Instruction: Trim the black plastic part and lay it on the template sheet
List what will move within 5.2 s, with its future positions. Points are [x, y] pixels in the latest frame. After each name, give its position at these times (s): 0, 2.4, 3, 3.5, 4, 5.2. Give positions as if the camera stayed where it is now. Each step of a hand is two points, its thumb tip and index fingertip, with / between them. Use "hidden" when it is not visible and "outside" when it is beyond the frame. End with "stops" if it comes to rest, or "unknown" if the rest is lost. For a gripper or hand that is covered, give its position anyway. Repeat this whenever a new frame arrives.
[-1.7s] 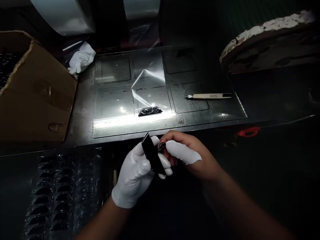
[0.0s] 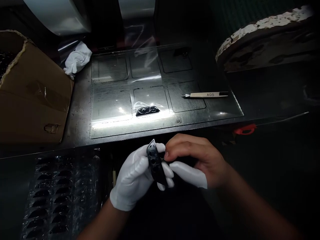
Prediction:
black plastic part: [157, 164] [142, 159] [137, 171] [138, 168] [137, 167] [142, 168]
trimming knife with pale handle: [206, 95] [209, 97] [155, 162] [152, 162] [151, 167] [155, 165]
left hand: [144, 155]/[164, 148] [144, 153]/[153, 141] [128, 170]/[145, 153] [133, 166]/[148, 153] [131, 164]/[144, 152] [136, 166]/[150, 154]
right hand: [171, 169]/[165, 161] [208, 106]/[195, 98] [154, 208]/[147, 168] [151, 192]/[158, 167] [146, 189]/[157, 169] [150, 194]/[158, 169]

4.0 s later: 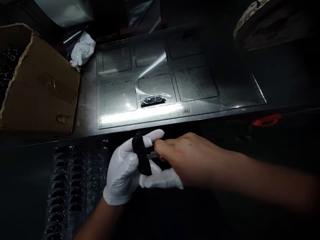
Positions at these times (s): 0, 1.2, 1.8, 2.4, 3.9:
black plastic part: [142, 154] [146, 156] [153, 150] [157, 155] [140, 144]
trimming knife with pale handle: [156, 155] [159, 154] [183, 130] [167, 136] hidden
left hand: [135, 151]/[149, 140] [141, 153]/[155, 143] [149, 149]/[160, 140] [161, 153]/[164, 145] [137, 144]/[140, 134]
right hand: [151, 177]/[162, 159] [155, 182]/[164, 159] [192, 140]/[173, 133] [184, 134]/[162, 128] unknown

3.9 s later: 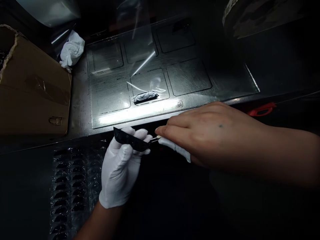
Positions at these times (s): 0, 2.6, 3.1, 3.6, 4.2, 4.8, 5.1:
black plastic part: [131, 140] hidden hidden hidden [146, 134] [151, 37] [179, 49]

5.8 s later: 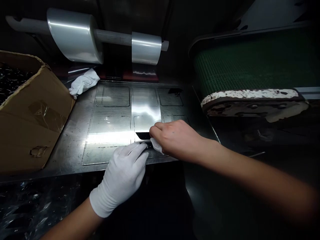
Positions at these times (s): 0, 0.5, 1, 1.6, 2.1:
black plastic part: [143, 135] [144, 130] [144, 130] [144, 130] [147, 130]
trimming knife with pale handle: hidden hidden [195, 129] [171, 132] [191, 127]
left hand: [140, 159]/[147, 157] [138, 160]/[144, 153] [121, 141]/[124, 134] [133, 134]/[134, 134] [143, 140]/[143, 143]
right hand: [165, 135]/[159, 138] [181, 135]/[175, 130] [194, 134]/[191, 124] [195, 135]/[173, 131] [198, 134]/[192, 123]

